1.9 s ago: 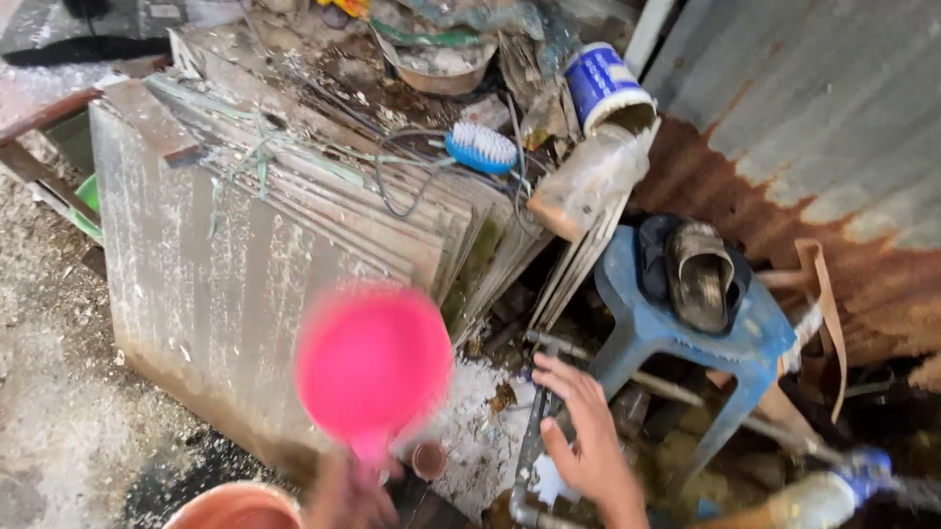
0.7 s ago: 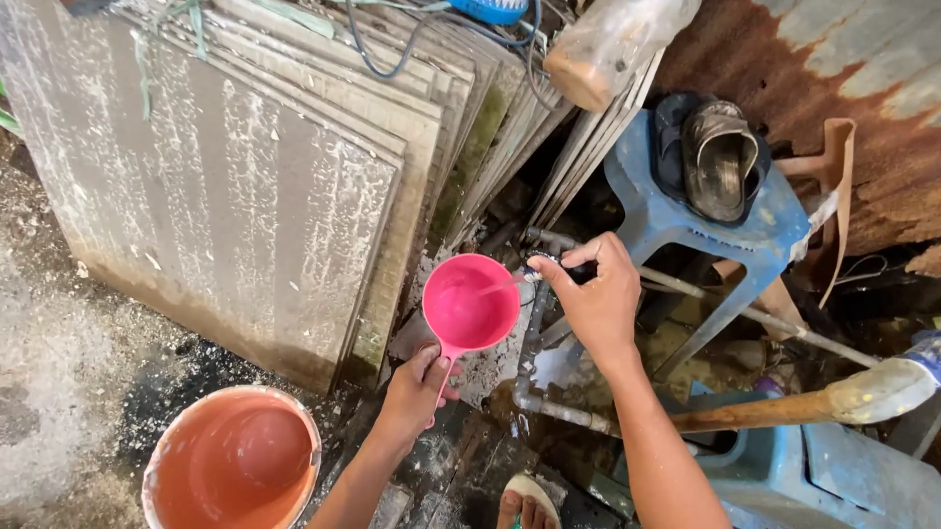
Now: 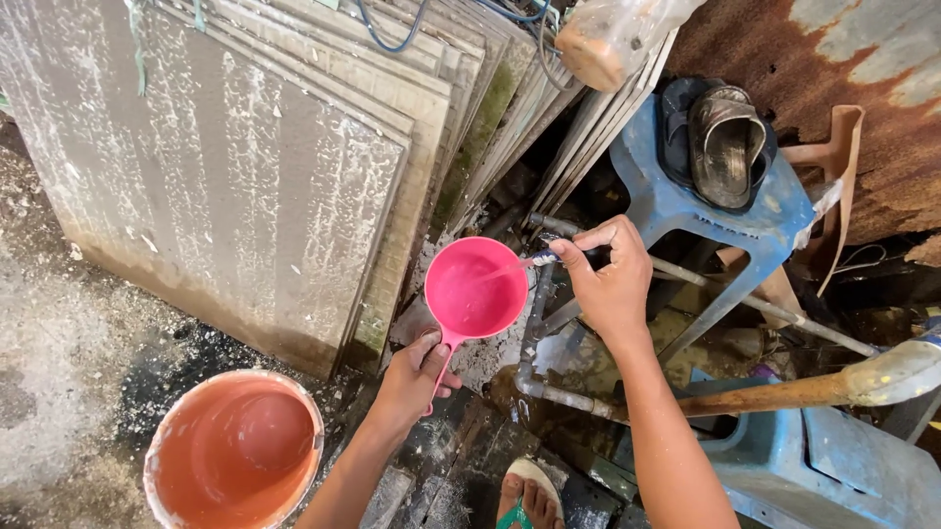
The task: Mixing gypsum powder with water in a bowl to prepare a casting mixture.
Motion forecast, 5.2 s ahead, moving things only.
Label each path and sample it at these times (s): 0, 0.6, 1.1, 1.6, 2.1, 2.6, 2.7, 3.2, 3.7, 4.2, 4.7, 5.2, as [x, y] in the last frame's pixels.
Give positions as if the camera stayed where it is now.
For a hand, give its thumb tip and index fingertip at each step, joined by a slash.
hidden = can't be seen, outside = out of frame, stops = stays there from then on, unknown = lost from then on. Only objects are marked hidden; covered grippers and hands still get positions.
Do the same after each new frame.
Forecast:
pink plastic water dipper: [475, 289] [476, 296] [469, 299] [472, 299] [470, 300] [473, 301] [475, 300] [469, 295] [474, 294] [493, 276] [485, 273] [481, 284]
left hand: [445, 347]/[445, 333] [445, 352]/[457, 350] [442, 355]/[457, 357] [444, 355]/[459, 358] [442, 354]/[457, 357] [444, 353]/[439, 336] [446, 353]/[440, 337] [450, 339]/[458, 363] [453, 336]/[460, 353] [473, 317]/[468, 316] [459, 317]/[464, 340] [458, 319]/[448, 353]
right hand: [556, 239]/[582, 251] [577, 236]/[568, 220] [585, 234]/[556, 228] [586, 234]/[557, 229] [587, 234]/[557, 227] [588, 235]/[557, 228] [588, 235]/[557, 228] [587, 235]/[557, 229] [588, 236]/[557, 230] [584, 246]/[551, 239] [582, 241]/[548, 241] [587, 235]/[552, 233]

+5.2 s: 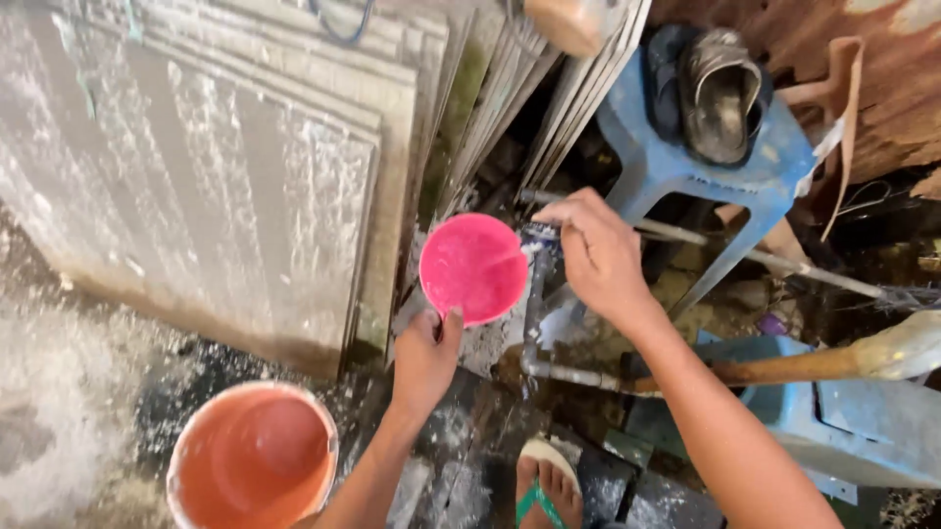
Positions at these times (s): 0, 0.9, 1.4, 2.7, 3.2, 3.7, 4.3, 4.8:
left hand: [455, 308]/[448, 342] [451, 313]/[450, 348] [468, 316]/[460, 349] [465, 319]/[459, 351] [462, 321]/[459, 350] [469, 318]/[465, 350] stops

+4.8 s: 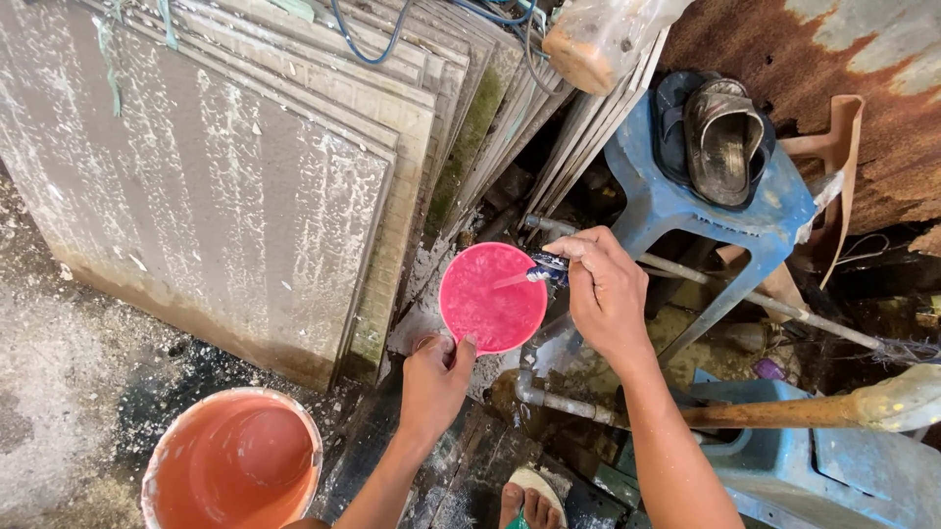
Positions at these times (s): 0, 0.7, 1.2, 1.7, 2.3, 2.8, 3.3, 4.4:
pink plastic water dipper: [493, 298] [494, 302] [485, 298] [384, 337] [237, 481] [210, 492] [173, 461] [493, 283]
left hand: [471, 343]/[458, 379] [470, 344]/[451, 381] [459, 344]/[448, 378] [347, 396]/[339, 431] outside [242, 528]/outside outside [470, 348]/[475, 349]
right hand: [584, 253]/[550, 249] [581, 253]/[549, 255] [583, 279]/[558, 304] [567, 372]/[558, 418] [307, 458]/[307, 439] [318, 455]/[319, 439] [402, 428]/[378, 396] [548, 249]/[576, 256]

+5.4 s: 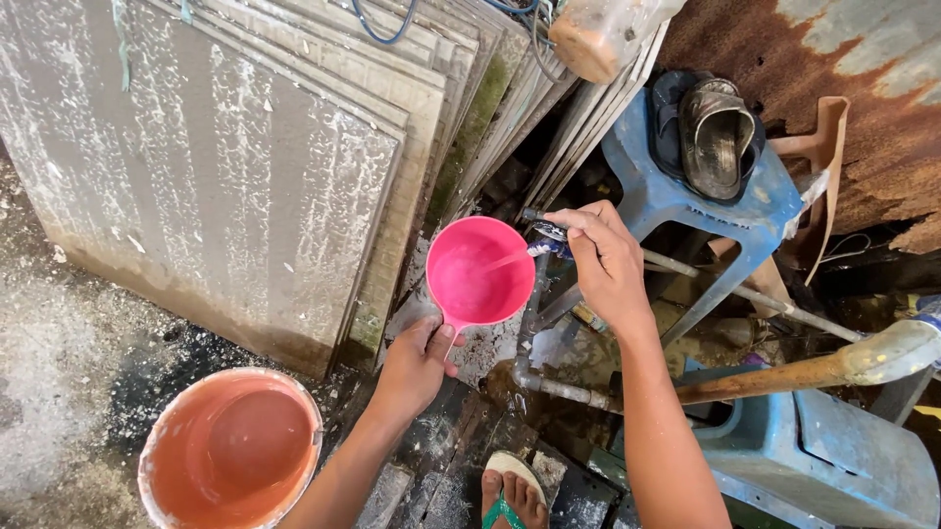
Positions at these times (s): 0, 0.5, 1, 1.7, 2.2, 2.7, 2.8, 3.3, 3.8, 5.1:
pink plastic water dipper: [479, 272] [487, 272] [493, 274] [491, 276] [491, 278] [491, 282] [492, 281] [492, 283] [494, 284] [255, 400]
dark blue tap handle: [550, 231] [549, 232] [548, 232] [550, 233] [550, 233] [553, 233] [553, 233] [554, 236] [556, 250] [550, 255]
left hand: [449, 327]/[442, 321] [452, 326]/[446, 321] [456, 328]/[449, 324] [455, 329]/[449, 323] [456, 331]/[449, 325] [458, 337]/[450, 328] [458, 337]/[451, 329] [459, 338]/[450, 330] [461, 339]/[452, 331] [202, 498]/[217, 483]
right hand: [582, 220]/[549, 216] [580, 223]/[549, 218] [581, 226]/[547, 219] [583, 224]/[549, 219] [583, 226]/[550, 221] [584, 226]/[552, 221] [585, 226]/[553, 221] [585, 227]/[552, 224] [586, 230]/[554, 243] [369, 378]/[362, 391]

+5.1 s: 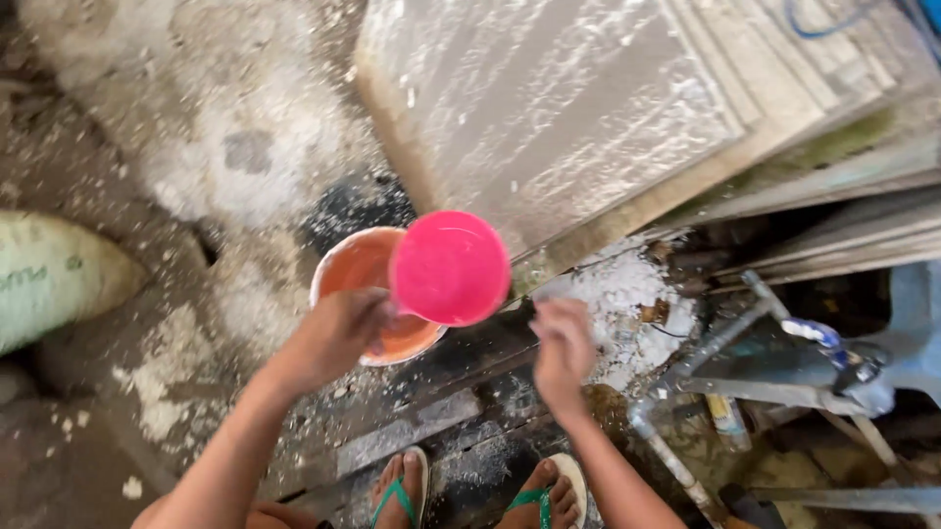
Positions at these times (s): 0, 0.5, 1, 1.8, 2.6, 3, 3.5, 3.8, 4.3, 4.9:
pink plastic water dipper: [450, 269] [299, 282] [332, 275] hidden outside outside outside outside hidden hidden
orange plastic bucket: [373, 291] [373, 291] [373, 291] [373, 291] [380, 306] [283, 391] hidden hidden hidden hidden
left hand: [391, 312]/[396, 308] [309, 329]/[302, 331] [327, 334]/[323, 324] unknown
right hand: [543, 316]/[534, 322] [438, 309]/[437, 295] [448, 303]/[448, 294] [489, 354]/[479, 346] [448, 325]/[443, 320] [492, 372]/[504, 368] unknown

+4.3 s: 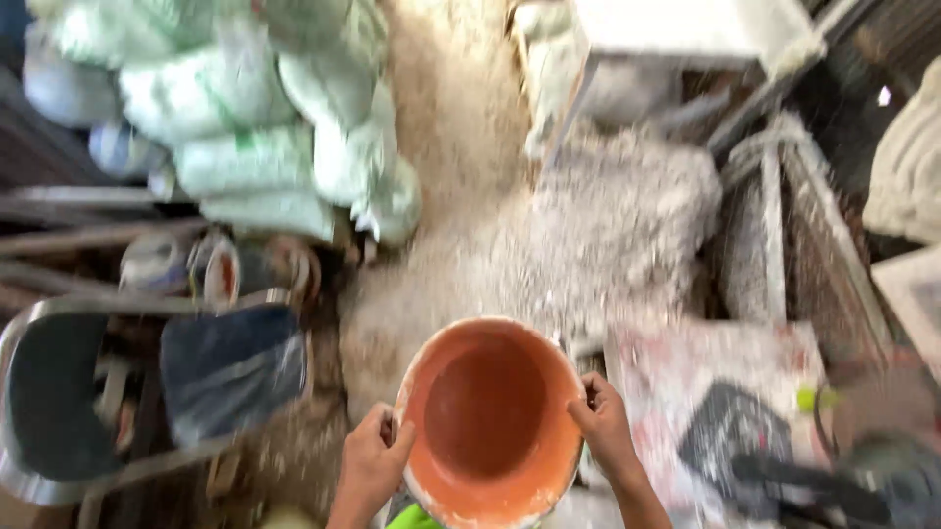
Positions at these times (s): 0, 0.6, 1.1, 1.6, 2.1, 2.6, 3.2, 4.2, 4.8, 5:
orange plastic bucket: [490, 422] [486, 77] outside outside outside outside outside outside outside outside
left hand: [409, 427]/[388, 444] [439, 70]/[421, 76] outside outside outside outside outside outside outside outside
right hand: [571, 406]/[576, 407] [546, 125]/[552, 126] outside outside outside outside outside outside outside outside

